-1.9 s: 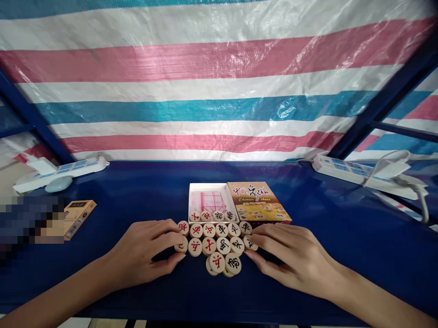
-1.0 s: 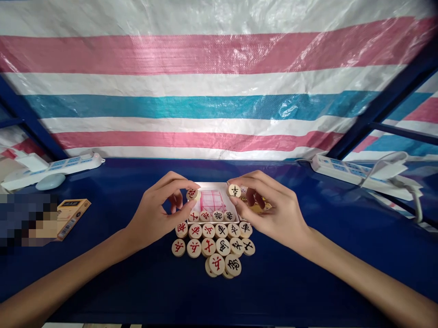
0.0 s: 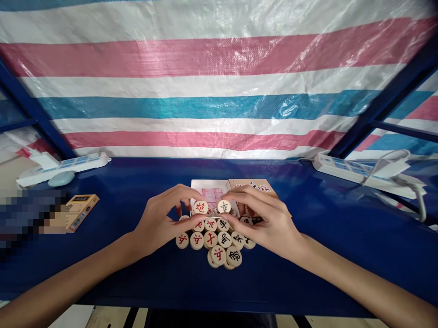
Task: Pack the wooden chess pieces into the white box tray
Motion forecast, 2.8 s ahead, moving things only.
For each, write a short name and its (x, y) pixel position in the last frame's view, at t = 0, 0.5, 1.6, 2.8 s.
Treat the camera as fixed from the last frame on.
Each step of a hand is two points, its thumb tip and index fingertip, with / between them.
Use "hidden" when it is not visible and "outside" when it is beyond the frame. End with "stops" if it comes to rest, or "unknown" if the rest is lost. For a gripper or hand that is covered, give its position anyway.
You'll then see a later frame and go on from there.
wooden chess piece with red 炮: (201, 208) (202, 213) (199, 207) (201, 222)
wooden chess piece with black 卒: (224, 207) (219, 214) (227, 207) (232, 222)
left hand: (202, 215)/(204, 202) (206, 219)/(210, 206) (196, 198)/(199, 196) (191, 209)/(204, 201)
right hand: (229, 216)/(225, 201) (229, 224)/(222, 208) (235, 200)/(226, 200) (236, 203)/(224, 198)

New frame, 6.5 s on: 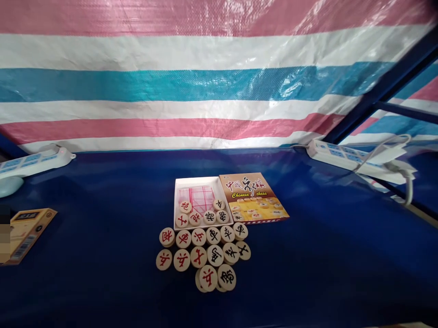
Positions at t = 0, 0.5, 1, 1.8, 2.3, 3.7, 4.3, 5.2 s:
wooden chess piece with red 相: (167, 236) (167, 236) (167, 236) (170, 238) (168, 238) (198, 220) (198, 227) (196, 223)
wooden chess piece with black 車: (240, 230) (240, 230) (240, 230) (244, 233) (247, 237) (214, 222) stops

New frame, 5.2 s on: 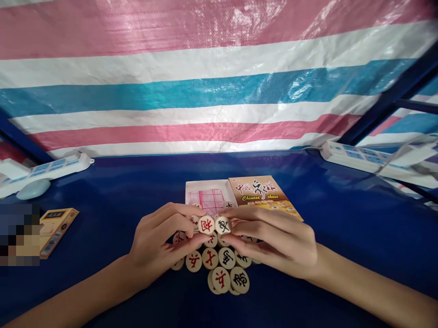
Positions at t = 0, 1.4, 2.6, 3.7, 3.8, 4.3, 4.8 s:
wooden chess piece with red 相: (206, 225) (207, 209) stops
wooden chess piece with black 車: (222, 225) (218, 205) stops
wooden chess piece with red 兵: (177, 264) (177, 264) (177, 264) (186, 250) (201, 219) (203, 217) (207, 223)
wooden chess piece with black 士: (257, 257) (257, 257) (257, 257) (245, 227) (244, 224) (226, 217) (227, 225)
left hand: (204, 236)/(190, 241) (202, 211)/(210, 211) (168, 211)/(172, 213) (178, 257)/(190, 243) (195, 232)/(201, 216) (197, 225)/(203, 210) (202, 231)/(208, 218)
right hand: (235, 242)/(231, 234) (224, 208)/(223, 207) (266, 224)/(252, 217) unknown

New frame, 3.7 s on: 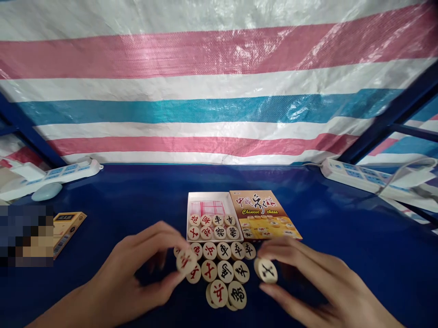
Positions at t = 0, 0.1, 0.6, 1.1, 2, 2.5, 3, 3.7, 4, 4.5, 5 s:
wooden chess piece with red 兵: (185, 261) (200, 231) (203, 229) (206, 235) (205, 243) (206, 246) (206, 244) (205, 242) (206, 239) (197, 205) (196, 211)
wooden chess piece with black 士: (242, 241) (241, 238) (224, 231) (225, 238) (223, 248) (224, 245) (223, 242) (223, 242) (223, 238) (226, 205) (226, 211)
left hand: (177, 267)/(190, 254) (195, 243)/(200, 228) (196, 236)/(202, 223) (201, 243)/(207, 230) (202, 253)/(204, 238) (204, 254)/(204, 238) (203, 252)/(205, 236) (202, 250)/(204, 235) (201, 244)/(203, 230) (195, 209)/(197, 201) (194, 217)/(204, 215)

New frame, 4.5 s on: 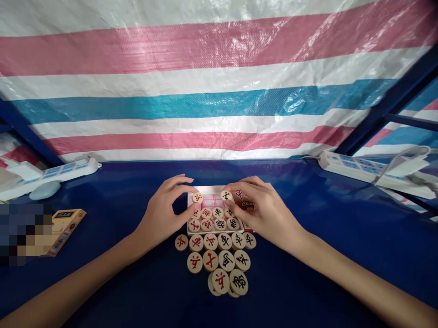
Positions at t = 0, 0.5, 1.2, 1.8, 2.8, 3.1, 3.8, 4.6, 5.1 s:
wooden chess piece with red 兵: (181, 242) (181, 242) (181, 242) (181, 243) (209, 212) (213, 230) stops
wooden chess piece with black 卒: (249, 241) (249, 241) (249, 241) (249, 241) (225, 217) (225, 226) (228, 233) (228, 232) (227, 227)
left hand: (195, 201)/(197, 194) (195, 209)/(205, 207) (186, 210)/(200, 204) (167, 254)/(182, 242) (208, 218)/(214, 206) (211, 237)/(220, 220) (209, 238)/(212, 223) (208, 234)/(213, 220) (207, 234)/(214, 220)
right hand: (232, 202)/(226, 192) (232, 207)/(221, 203) (244, 211)/(228, 200) (269, 264)/(252, 243) (228, 228)/(223, 209) (230, 239)/(220, 217) (230, 247)/(225, 223) (230, 247)/(226, 223) (230, 242)/(226, 219)

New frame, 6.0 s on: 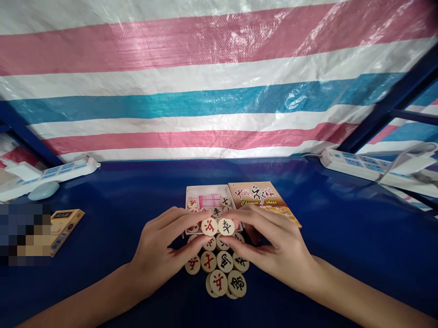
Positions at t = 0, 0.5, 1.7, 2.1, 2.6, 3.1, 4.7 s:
wooden chess piece with red 兵: (209, 226) (209, 226) (208, 225) (202, 213) (203, 201) stops
wooden chess piece with black 卒: (227, 226) (226, 226) (225, 225) (226, 216) (217, 196) (214, 201) (215, 202)
left hand: (205, 234)/(210, 217) (202, 233)/(210, 218) (202, 232)/(208, 216) (196, 219)/(202, 206) (198, 201)/(203, 189) (198, 210)/(213, 204) (187, 203)/(191, 190)
right hand: (230, 241)/(225, 218) (230, 239)/(226, 218) (233, 237)/(225, 216) (234, 228)/(227, 208) (224, 203)/(216, 193) (225, 207)/(214, 205) (241, 196)/(232, 187)

